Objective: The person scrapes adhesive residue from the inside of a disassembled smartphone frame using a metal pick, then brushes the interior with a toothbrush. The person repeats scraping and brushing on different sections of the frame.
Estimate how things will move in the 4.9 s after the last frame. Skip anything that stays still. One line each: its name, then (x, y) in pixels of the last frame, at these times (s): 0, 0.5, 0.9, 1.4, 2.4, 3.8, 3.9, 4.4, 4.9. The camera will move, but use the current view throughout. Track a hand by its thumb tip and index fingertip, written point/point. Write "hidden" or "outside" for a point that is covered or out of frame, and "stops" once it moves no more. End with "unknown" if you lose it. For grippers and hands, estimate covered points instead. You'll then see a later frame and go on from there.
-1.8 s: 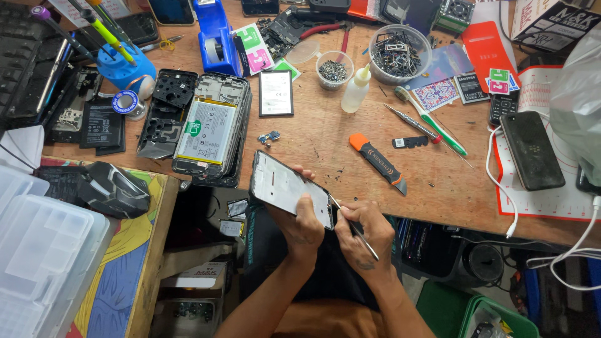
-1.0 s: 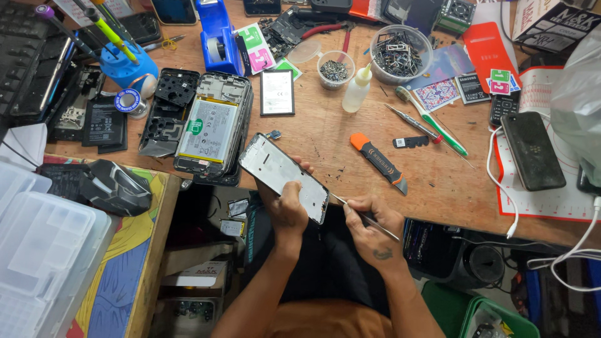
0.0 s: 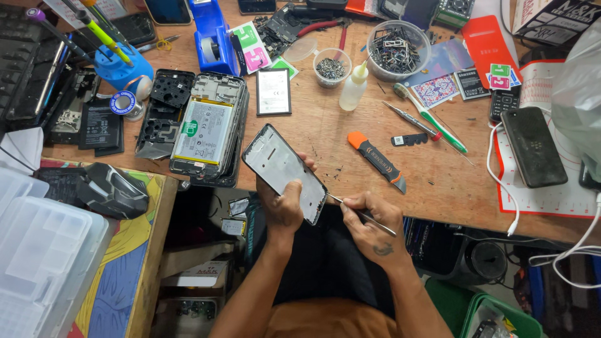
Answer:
smartphone frame with silver inner plate: (285, 174) (286, 164) (287, 167) (286, 166) (292, 161) (290, 163) (289, 164) (296, 166) (287, 163)
metal tweezers used as a pick: (362, 214) (356, 216) (362, 216) (356, 217) (349, 167) (358, 170) stops
green and white toothbrush: (430, 119) (430, 119) (430, 119) (430, 119) (430, 119) (357, 210) (353, 215) (333, 176) (350, 211)
left hand: (295, 185)/(296, 157) (293, 167)/(301, 156) (289, 169)/(303, 165) (289, 168)/(300, 153) (272, 150)/(297, 140) (287, 154)/(304, 146) (285, 153)/(304, 144) (293, 156)/(312, 151) (283, 153)/(302, 146)
right hand: (345, 205)/(348, 203) (340, 205)/(343, 202) (342, 207)/(347, 204) (340, 210)/(344, 207) (355, 181)/(357, 164) (374, 227)/(368, 206) (366, 231)/(360, 205) (349, 197)/(335, 167) (363, 231)/(351, 199)

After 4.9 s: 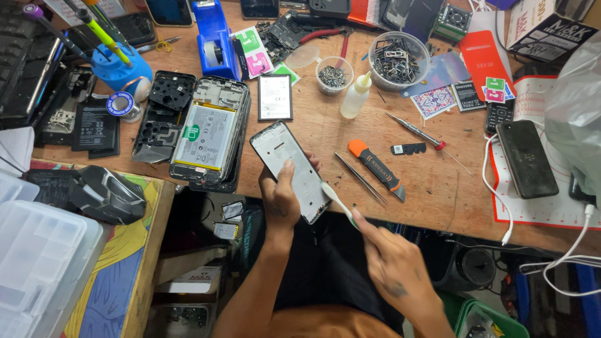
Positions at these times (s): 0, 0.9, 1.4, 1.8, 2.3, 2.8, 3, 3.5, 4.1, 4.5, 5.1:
smartphone frame with silver inner plate: (291, 172) (304, 181) (294, 172) (285, 152) (275, 154) (277, 159) (275, 159) (277, 154) (278, 147) (272, 147) (296, 174)
green and white toothbrush: (355, 223) (339, 194) (342, 187) (363, 203) (363, 213) (371, 206) (353, 215) (352, 213) (348, 231) (334, 229) (337, 215)
left hand: (287, 162)/(306, 155) (300, 170)/(318, 162) (290, 160)/(306, 151) (285, 146)/(300, 134) (266, 145)/(294, 136) (269, 146)/(298, 141) (268, 147)/(296, 145) (256, 142)/(298, 139) (242, 143)/(291, 129) (233, 147)/(287, 128) (263, 153)/(306, 155)
right hand: (366, 242)/(355, 210) (357, 206)/(348, 181) (350, 207)/(340, 183) (371, 219)/(369, 195) (366, 224)/(362, 201) (371, 228)/(368, 204) (363, 233)/(358, 208) (362, 228)/(357, 205) (350, 249)/(344, 225) (347, 247)/(345, 223) (343, 235)/(339, 207)

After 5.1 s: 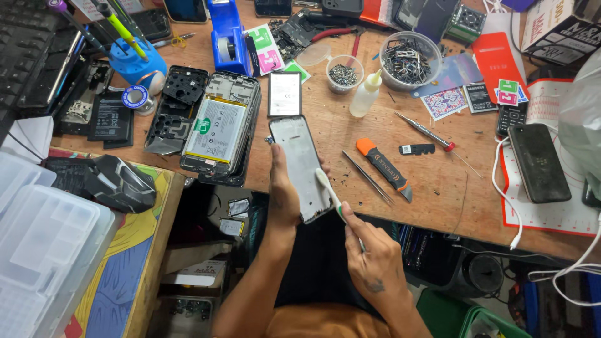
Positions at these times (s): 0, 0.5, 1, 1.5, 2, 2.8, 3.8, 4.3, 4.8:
smartphone frame with silver inner plate: (301, 169) (308, 193) (326, 222) (329, 218) (283, 188) (294, 196) (292, 202) (309, 213) (296, 208)
metal tweezers used as a pick: (368, 177) (368, 177) (368, 177) (368, 177) (368, 177) hidden (364, 209) (357, 215) (354, 213)
green and white toothbrush: (342, 210) (336, 189) (392, 165) (384, 148) (429, 153) (427, 160) stops
left hand: (270, 148)/(312, 151) (278, 171)/(323, 177) (295, 188)/(345, 202) (330, 233)/(314, 182) (306, 188)/(286, 149) (314, 194)/(298, 160) (313, 199)/(296, 166) (324, 202)/(311, 180) (318, 199)/(296, 173)
right hand: (347, 231)/(344, 204) (342, 211)/(339, 180) (382, 185)/(385, 166) (372, 176)/(370, 185) (431, 164)/(438, 167) (381, 169)/(387, 168) (343, 196)/(352, 200) (342, 199)/(352, 203) (340, 193)/(350, 204)

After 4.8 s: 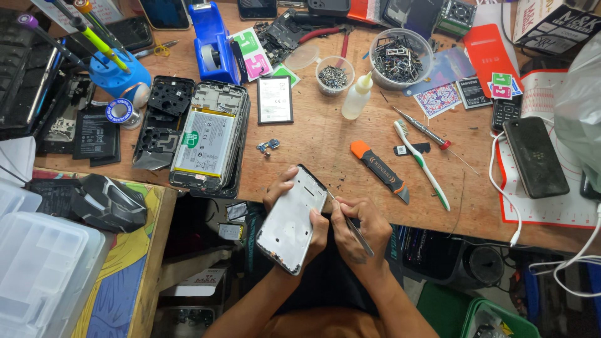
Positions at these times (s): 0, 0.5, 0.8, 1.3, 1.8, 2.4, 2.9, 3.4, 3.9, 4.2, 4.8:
smartphone frame with silver inner plate: (291, 220) (281, 204) (277, 190) (277, 187) (277, 187) (277, 187) (277, 187) (276, 187) (276, 189) (276, 186) (283, 184)
metal tweezers used as a pick: (350, 223) (354, 211) (352, 221) (347, 223) (347, 220) (340, 204) (342, 210) (344, 217) (335, 194) (343, 215) (353, 216)
left hand: (313, 209)/(289, 185) (307, 203)/(284, 172) (298, 197)/(285, 160) (294, 192)/(291, 161) (292, 193)/(287, 158) (294, 192)/(291, 160) (294, 192)/(288, 159) (294, 191)/(296, 163) (294, 193)/(298, 168) (291, 188)/(300, 169) (293, 184)/(306, 172)
right hand: (336, 201)/(347, 212) (336, 198)/(346, 200) (339, 210)/(343, 209) (336, 207)/(343, 212) (334, 205)/(340, 207) (327, 189)/(334, 189) (329, 193)/(335, 194) (333, 203)/(337, 199) (324, 182)/(328, 179) (330, 202)/(337, 198) (339, 200)/(345, 202)

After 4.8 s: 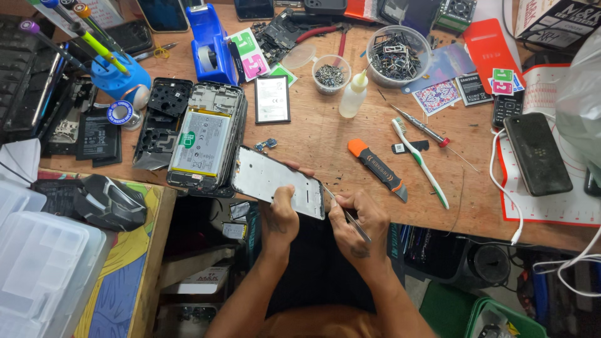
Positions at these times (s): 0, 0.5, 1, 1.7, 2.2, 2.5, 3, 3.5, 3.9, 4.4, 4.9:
smartphone frame with silver inner plate: (279, 183) (279, 169) (286, 169) (285, 161) (283, 160) (286, 160) (286, 160) (289, 162) (292, 160) (289, 163) (290, 164)
metal tweezers used as a pick: (348, 215) (344, 214) (354, 220) (345, 220) (347, 222) (348, 220) (340, 223) (344, 233) (339, 219) (344, 228) (328, 190)
left hand: (288, 184)/(302, 172) (283, 172)/(302, 163) (289, 174)/(296, 134) (280, 154)/(293, 135) (278, 153)/(295, 135) (280, 151)/(300, 136) (281, 154)/(299, 137) (281, 155)/(286, 154) (287, 152)/(285, 157) (280, 151)/(275, 140) (282, 154)/(279, 147)
right hand: (335, 199)/(341, 202) (333, 203)/(339, 204) (340, 205)/(343, 206) (333, 205)/(340, 211) (334, 209)/(340, 209) (333, 207)/(339, 208) (325, 208)/(332, 212) (331, 218)/(336, 223) (326, 204)/(331, 206) (332, 216)/(335, 215) (316, 181)/(320, 178)

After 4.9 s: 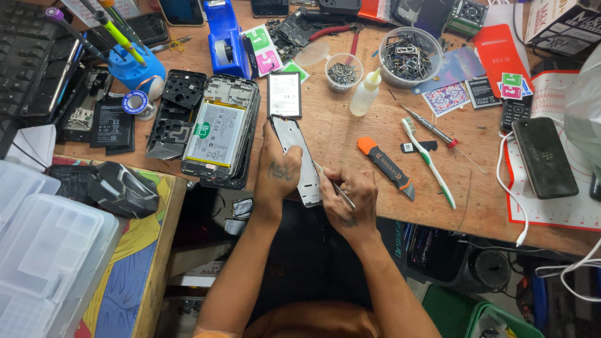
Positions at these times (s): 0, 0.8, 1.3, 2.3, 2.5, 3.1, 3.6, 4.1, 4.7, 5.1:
smartphone frame with silver inner plate: (297, 161) (305, 178) (306, 179) (306, 180) (305, 180) (306, 180) (311, 206) (313, 227) (318, 234) (312, 232)
metal tweezers used as a pick: (335, 187) (337, 188) (345, 207) (329, 166) (330, 169) (331, 161) (356, 181) (375, 193) (353, 213) (371, 212)
left hand: (289, 151)/(287, 144) (299, 161)/(292, 135) (296, 162)/(292, 144) (300, 163)/(287, 127) (294, 166)/(279, 129) (295, 164)/(289, 154) (301, 197)/(291, 142) (307, 215)/(305, 155) (306, 219)/(293, 169) (301, 216)/(284, 164)
right hand: (324, 178)/(327, 175) (326, 177)/(330, 177) (332, 197)/(337, 194) (318, 157)/(322, 160) (318, 161)/(324, 163) (318, 157)/(322, 152) (342, 170)/(345, 173) (357, 183)/(362, 185) (338, 202)/(344, 202) (354, 203)/(357, 202)

